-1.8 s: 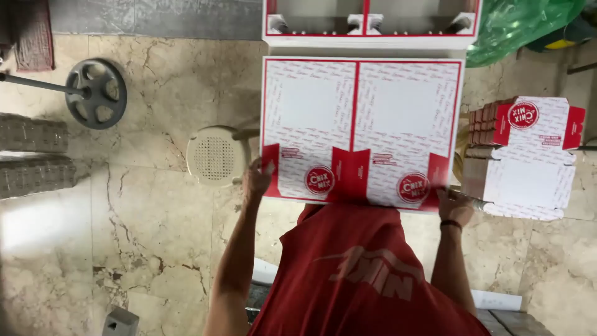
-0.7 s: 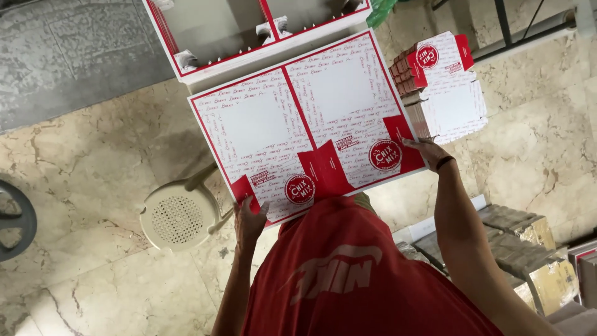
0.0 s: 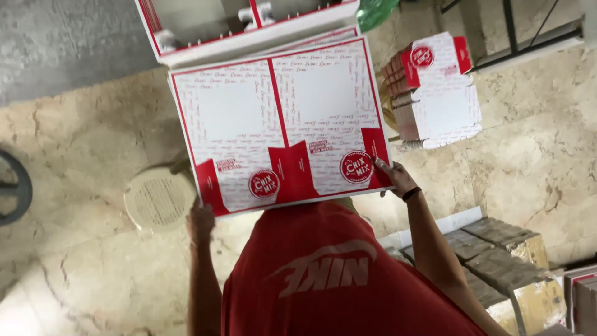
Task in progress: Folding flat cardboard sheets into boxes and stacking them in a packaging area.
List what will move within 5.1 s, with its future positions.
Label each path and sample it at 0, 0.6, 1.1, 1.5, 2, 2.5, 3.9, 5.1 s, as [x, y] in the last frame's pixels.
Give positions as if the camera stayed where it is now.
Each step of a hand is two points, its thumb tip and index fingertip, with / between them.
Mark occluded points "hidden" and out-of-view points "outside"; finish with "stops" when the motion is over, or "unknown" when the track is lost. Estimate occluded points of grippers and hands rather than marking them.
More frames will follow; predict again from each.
bunch of red and white printed cardboard sheets: [283, 128] [297, 142] [297, 137] [289, 136] [292, 136] [292, 138] [286, 142] [288, 142]
left hand: [207, 204]/[197, 193] [235, 225]/[221, 219] [259, 207]/[232, 200] [382, 164]/[358, 120] [367, 155]/[361, 117] [347, 130]/[353, 91] [345, 128]/[369, 111] [319, 169]/[334, 125]
right hand: [374, 161]/[371, 167] [398, 157]/[400, 168] [390, 166]/[390, 179] [381, 173]/[397, 184] [383, 160]/[384, 164] [388, 124]/[383, 141] [387, 184]/[376, 188] [313, 198]/[303, 199]

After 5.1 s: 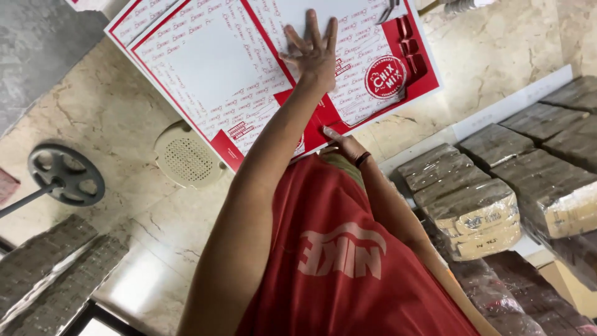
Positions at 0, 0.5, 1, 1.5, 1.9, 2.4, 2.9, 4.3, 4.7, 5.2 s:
left hand: [328, 86]/[332, 17] [321, 74]/[336, 16] [316, 66]/[336, 19] [312, 62]/[336, 17] [303, 56]/[343, 21] [306, 53]/[345, 20] [285, 91]/[269, 48] [302, 127]/[270, 82] [286, 110]/[319, 78] [283, 109]/[321, 78]
right hand: [324, 127]/[317, 129] [316, 134]/[311, 133] [319, 132]/[316, 145] [324, 136]/[324, 128] [409, 92]/[399, 100] [403, 113]/[398, 125] [361, 129]/[356, 123] [304, 146]/[305, 152] [313, 131]/[312, 131] [316, 136]/[314, 138]

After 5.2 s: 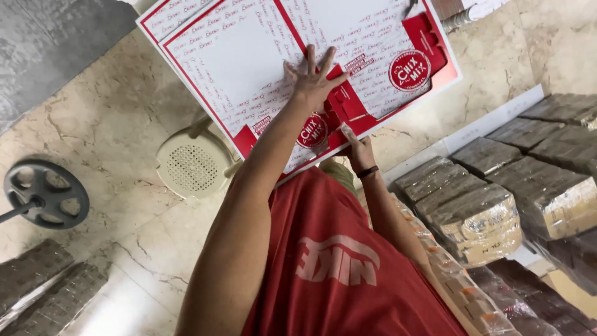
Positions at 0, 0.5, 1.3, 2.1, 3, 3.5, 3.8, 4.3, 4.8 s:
bunch of red and white printed cardboard sheets: [306, 56] [307, 57] [304, 63] [302, 51] [293, 52] [277, 61] [269, 61] [304, 45] [305, 56]
left hand: [310, 102]/[348, 72] [284, 150]/[270, 102] [272, 138]/[275, 98] [244, 140]/[243, 145] [233, 131]/[249, 132] [227, 130]/[242, 129] [201, 124]/[219, 135] [256, 144]/[255, 138] [250, 155]/[252, 152]
right hand: [343, 128]/[340, 131] [280, 169]/[285, 178] [280, 170]/[277, 181] [289, 153]/[300, 166] [222, 135]/[250, 137] [232, 128]/[248, 138] [238, 130]/[246, 125] [305, 99]/[318, 94] [327, 103]/[344, 104]

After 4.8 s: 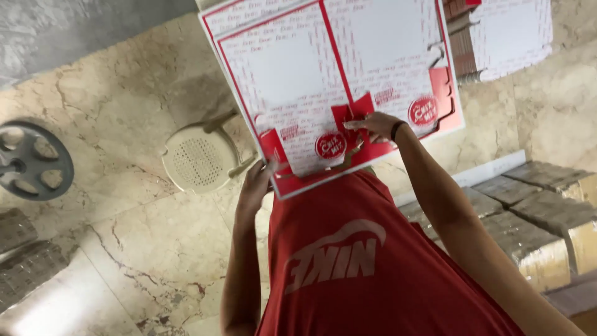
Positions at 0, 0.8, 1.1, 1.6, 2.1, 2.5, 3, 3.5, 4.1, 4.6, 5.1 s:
bunch of red and white printed cardboard sheets: [341, 79] [347, 75] [348, 58] [346, 64] [349, 70] [348, 77] [346, 65] [347, 71] stops
left hand: [277, 157]/[276, 155] [326, 102]/[308, 62] [327, 103]/[308, 64] [342, 92]/[332, 93] [362, 82]/[363, 93] [367, 88]/[363, 92] [365, 97]/[361, 94] [366, 74]/[365, 82] [372, 73]/[373, 86] [371, 90]/[367, 92] [386, 51]/[373, 64]
right hand: [350, 124]/[363, 129] [358, 96]/[354, 113] [379, 85]/[380, 107] [359, 103]/[359, 120] [368, 86]/[378, 95] [367, 89]/[373, 91] [357, 70]/[367, 72] [353, 76]/[361, 75] [353, 79]/[363, 84] [357, 79]/[369, 84] [359, 81]/[364, 84]

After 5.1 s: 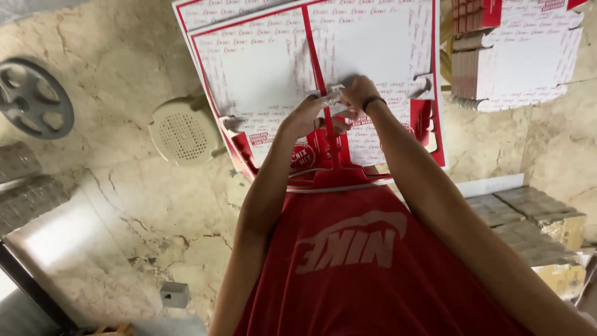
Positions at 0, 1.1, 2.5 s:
left hand: [345, 90]/[341, 93] [311, 113]/[315, 112] [261, 40]/[249, 18]
right hand: [334, 99]/[342, 102] [346, 87]/[333, 98] [318, 162]/[315, 160]

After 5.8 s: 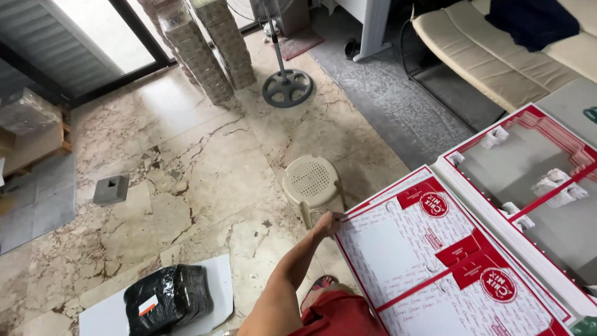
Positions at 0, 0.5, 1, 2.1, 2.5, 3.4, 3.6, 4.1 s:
bunch of red and white printed cardboard sheets: [443, 273] [440, 273] [410, 275] [432, 270] [431, 268] [426, 266] stops
left hand: [342, 225]/[350, 217] [363, 259]/[368, 233] outside outside outside outside [402, 319]/[427, 331] [400, 296]/[431, 322]

